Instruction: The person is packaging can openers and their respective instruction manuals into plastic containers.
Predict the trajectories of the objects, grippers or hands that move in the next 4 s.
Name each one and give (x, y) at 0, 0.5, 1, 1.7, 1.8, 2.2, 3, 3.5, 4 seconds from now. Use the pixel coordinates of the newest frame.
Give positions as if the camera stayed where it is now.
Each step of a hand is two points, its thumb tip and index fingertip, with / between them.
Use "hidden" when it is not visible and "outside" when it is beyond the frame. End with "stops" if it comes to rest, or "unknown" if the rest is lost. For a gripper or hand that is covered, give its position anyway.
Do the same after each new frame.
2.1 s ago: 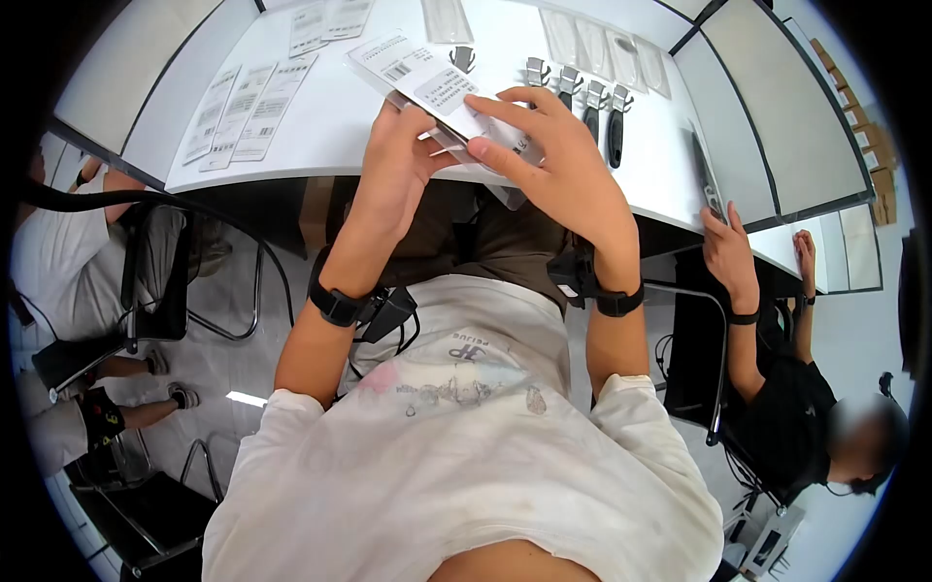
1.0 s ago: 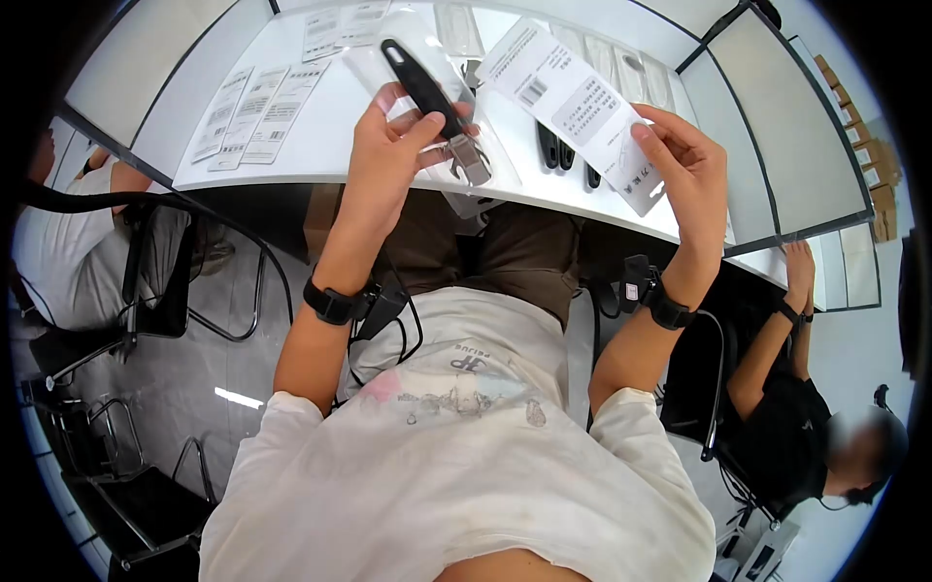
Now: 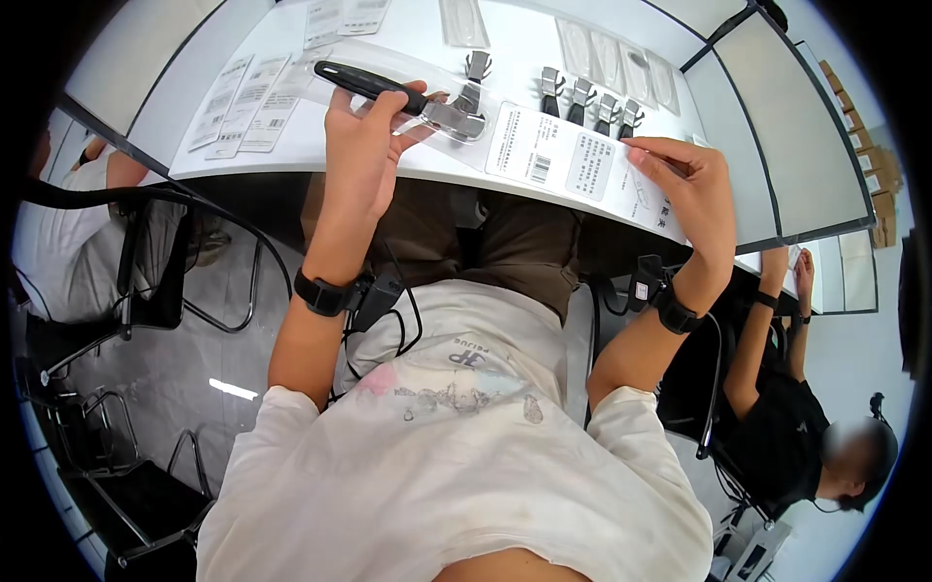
white printed instruction card: (585, 166) (544, 150) (477, 115) (439, 114) (436, 112) (826, 138) hidden hidden hidden
clear plastic blister container: (408, 106) (411, 107) (419, 110) (437, 117) (433, 116) (826, 138) hidden hidden hidden
black-handled metal opener: (703, 186) (703, 186) (703, 186) (703, 186) (703, 186) (703, 186) (703, 186) (678, 141) (648, 98)
white printed instruction card: (715, 188) (715, 188) (715, 188) (715, 188) (715, 188) (715, 188) (715, 188) (715, 188) (666, 79)
clear plastic blister container: (707, 188) (707, 188) (707, 188) (707, 188) (707, 188) (707, 188) (707, 188) (707, 188) (651, 96)
left hand: (401, 91)/(389, 72) (417, 79)/(405, 74) (406, 75)/(400, 69) (423, 76)/(435, 67) (424, 77)/(437, 69) (438, 84)/(458, 57) (433, 86)/(455, 78) (439, 90)/(455, 82) (509, 139)/(518, 138)
right hand: (633, 152)/(630, 144) (594, 138)/(593, 133) (593, 118)/(600, 110) (552, 119)/(520, 99) (545, 113)/(514, 101) (827, 204)/(820, 194) (772, 250)/(781, 252) (726, 212)/(728, 215) (703, 153)/(700, 146)

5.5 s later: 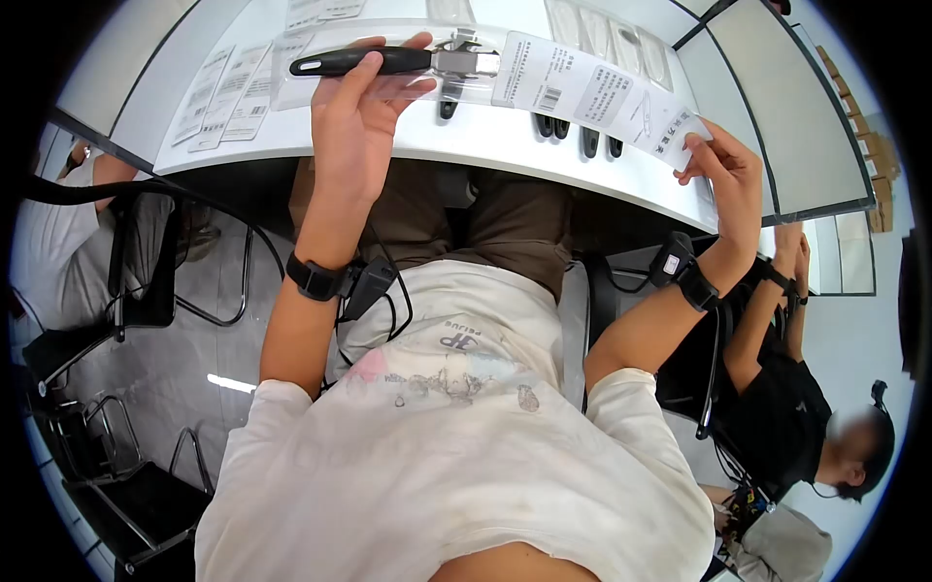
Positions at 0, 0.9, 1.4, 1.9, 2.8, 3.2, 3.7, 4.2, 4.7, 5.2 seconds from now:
white printed instruction card: (600, 93) (519, 90) (530, 52) hidden hidden hidden hidden hidden hidden hidden
clear plastic blister container: hidden (453, 78) (526, 54) hidden hidden hidden hidden hidden hidden hidden
black-handled metal opener: hidden hidden hidden hidden hidden (705, 146) (686, 139) (684, 100) (436, 80) (382, 57)
white printed instruction card: hidden hidden hidden (714, 157) (714, 157) (720, 132) (698, 137) (702, 97) (444, 49) (561, 53)
clear plastic blister container: hidden hidden hidden (706, 160) (706, 160) (706, 144) (688, 141) (686, 101) (432, 77) (390, 63)
right hand: (692, 136)/(687, 113) (649, 128)/(639, 97) (672, 104)/(658, 98) (813, 285)/(807, 286) (721, 191)/(714, 197) (732, 182)/(730, 182) (714, 172)/(709, 178) (732, 156)/(733, 154) (562, 71)/(550, 63) (666, 85)/(662, 83)

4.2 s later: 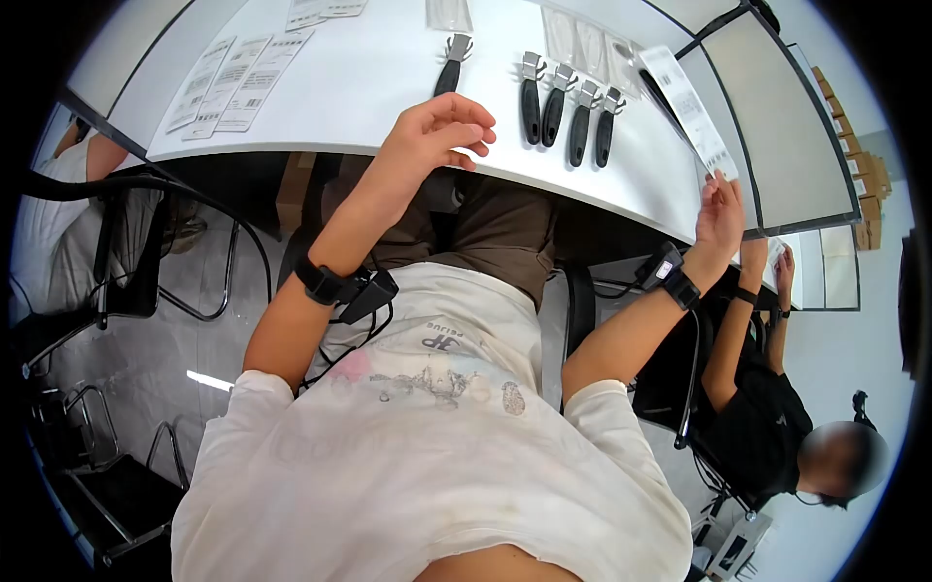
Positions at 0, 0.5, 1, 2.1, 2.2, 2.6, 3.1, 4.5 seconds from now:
black-handled metal opener: (673, 115) (431, 84) (381, 57) (412, 50) (417, 58) hidden hidden hidden
white printed instruction card: (690, 112) (443, 53) (555, 63) (613, 91) (604, 97) (451, 80) (454, 84) hidden
clear plastic blister container: (674, 115) (429, 80) (388, 64) (409, 60) (415, 66) (446, 80) (454, 86) hidden
left hand: (475, 121)/(488, 121) (402, 69)/(442, 58) (348, 51)/(379, 34) (374, 44)/(405, 24) (389, 48)/(423, 32) (445, 73)/(448, 55) (454, 74)/(458, 62) (461, 98)/(480, 87)
right hand: (718, 171)/(719, 169) (554, 81)/(543, 73) (656, 100)/(652, 97) (692, 130)/(688, 126) (687, 127)/(682, 124) (590, 100)/(567, 107) (571, 112)/(563, 124) (724, 245)/(703, 246)

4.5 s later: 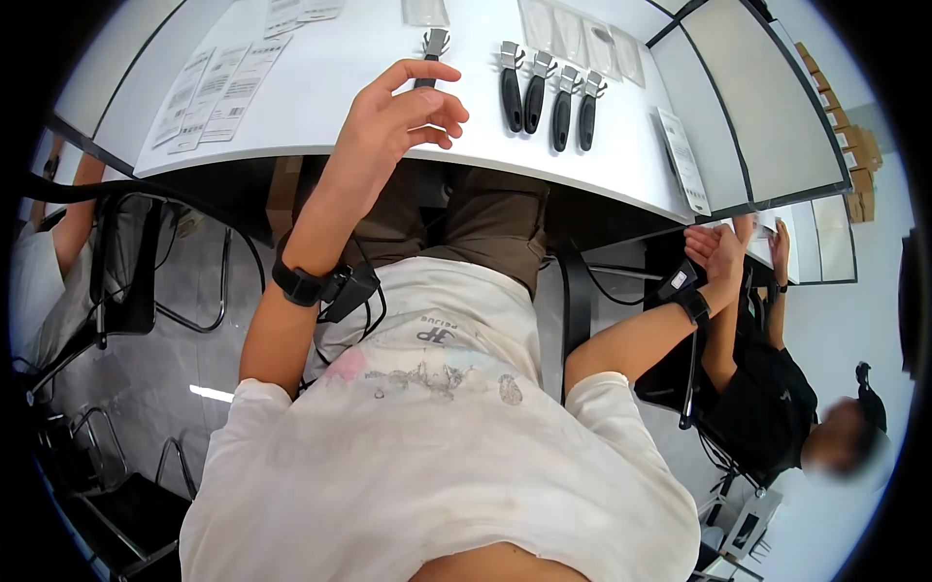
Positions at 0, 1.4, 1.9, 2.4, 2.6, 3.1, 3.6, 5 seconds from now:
black-handled metal opener: (670, 160) (467, 96) (454, 74) (419, 51) (420, 53) (411, 45) (411, 38) hidden
white printed instruction card: (683, 160) (487, 67) (539, 70) (604, 84) (609, 86) (604, 82) (600, 90) (491, 75)
clear plastic blister container: (674, 163) (476, 93) (457, 73) (418, 55) (419, 57) (409, 51) (408, 45) (488, 77)
left hand: (438, 89)/(457, 77) (346, 49)/(418, 35) (383, 60)/(404, 47) (342, 47)/(359, 30) (344, 46)/(361, 31) (333, 48)/(350, 30) (333, 42)/(348, 21) (413, 65)/(432, 48)
right hand: (716, 221)/(695, 224) (595, 104)/(583, 107) (634, 107)/(625, 112) (683, 128)/(676, 138) (692, 126)/(682, 133) (690, 132)/(682, 134) (681, 138)/(679, 156) (609, 105)/(592, 94)

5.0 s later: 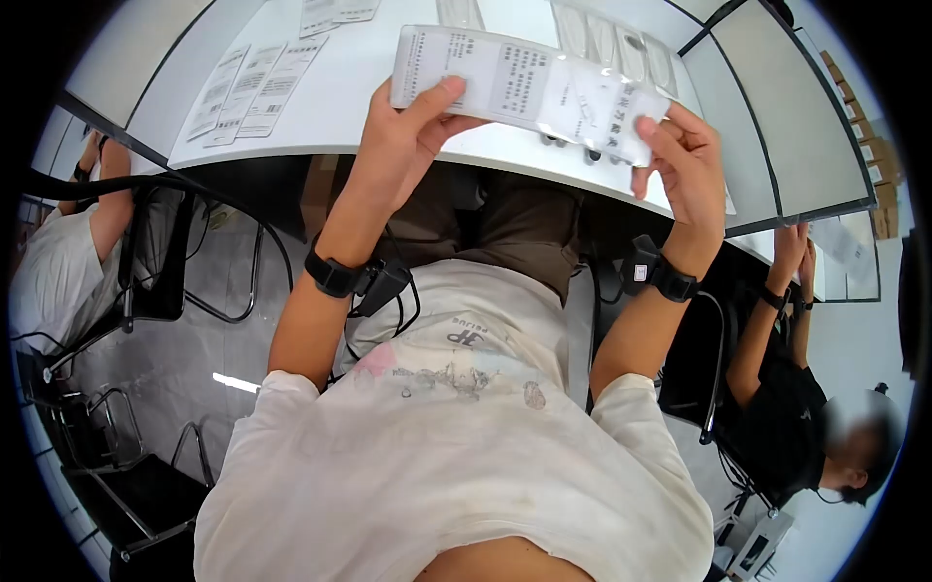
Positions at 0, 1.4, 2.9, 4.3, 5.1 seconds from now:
black-handled metal opener: hidden hidden hidden (578, 72) (465, 103)
white printed instruction card: hidden (707, 159) (673, 128) (601, 75) (518, 111)
clear plastic blister container: hidden (698, 162) (666, 132) (590, 76) (466, 104)
left hand: (453, 71)/(471, 54) (445, 86)/(484, 65) (466, 94)/(498, 80) (490, 105)/(507, 84) (400, 73)/(433, 50)
right hand: (644, 116)/(628, 105) (746, 210)/(733, 227) (696, 166)/(689, 174) (654, 132)/(646, 109) (612, 131)/(599, 113)

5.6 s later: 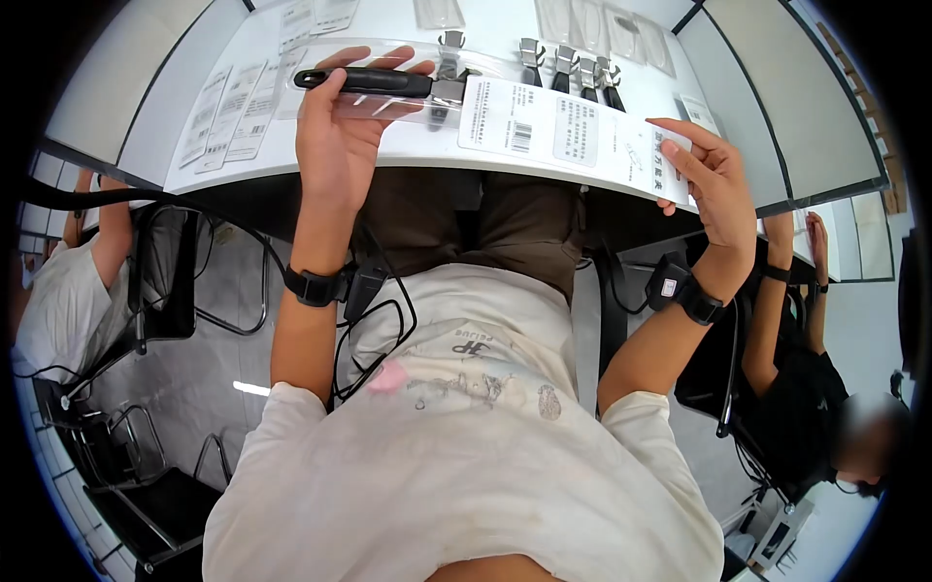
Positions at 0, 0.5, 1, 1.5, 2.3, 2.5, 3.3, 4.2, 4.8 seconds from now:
black-handled metal opener: (400, 84) (393, 85) (387, 91) (439, 92) hidden hidden hidden hidden hidden
white printed instruction card: (575, 132) (596, 126) (606, 140) (493, 98) (880, 197) (884, 274) hidden hidden hidden
clear plastic blister container: (405, 87) (396, 89) (384, 98) (443, 95) (880, 197) (884, 274) hidden hidden hidden
clear plastic blister container: (438, 13) (438, 13) (438, 13) (438, 13) (438, 13) (438, 13) (438, 13) outside (447, 53)
black-handled metal opener: (530, 74) (530, 74) (530, 74) (530, 74) (530, 74) (530, 74) (530, 74) (537, 74) (552, 58)
left hand: (335, 68)/(371, 44) (333, 69)/(369, 53) (326, 69)/(363, 55) (380, 64)/(418, 60) (475, 160)/(518, 80) (496, 146)/(524, 93) (502, 142)/(527, 118) (416, 7)/outside (447, 66)/(446, 34)
right hand: (664, 138)/(649, 121) (686, 139)/(670, 120) (692, 147)/(680, 128) (598, 100)/(585, 87) (857, 239)/(854, 224) (853, 275)/(863, 269) (786, 227)/(793, 243) (529, 119)/(534, 92) (587, 81)/(589, 65)

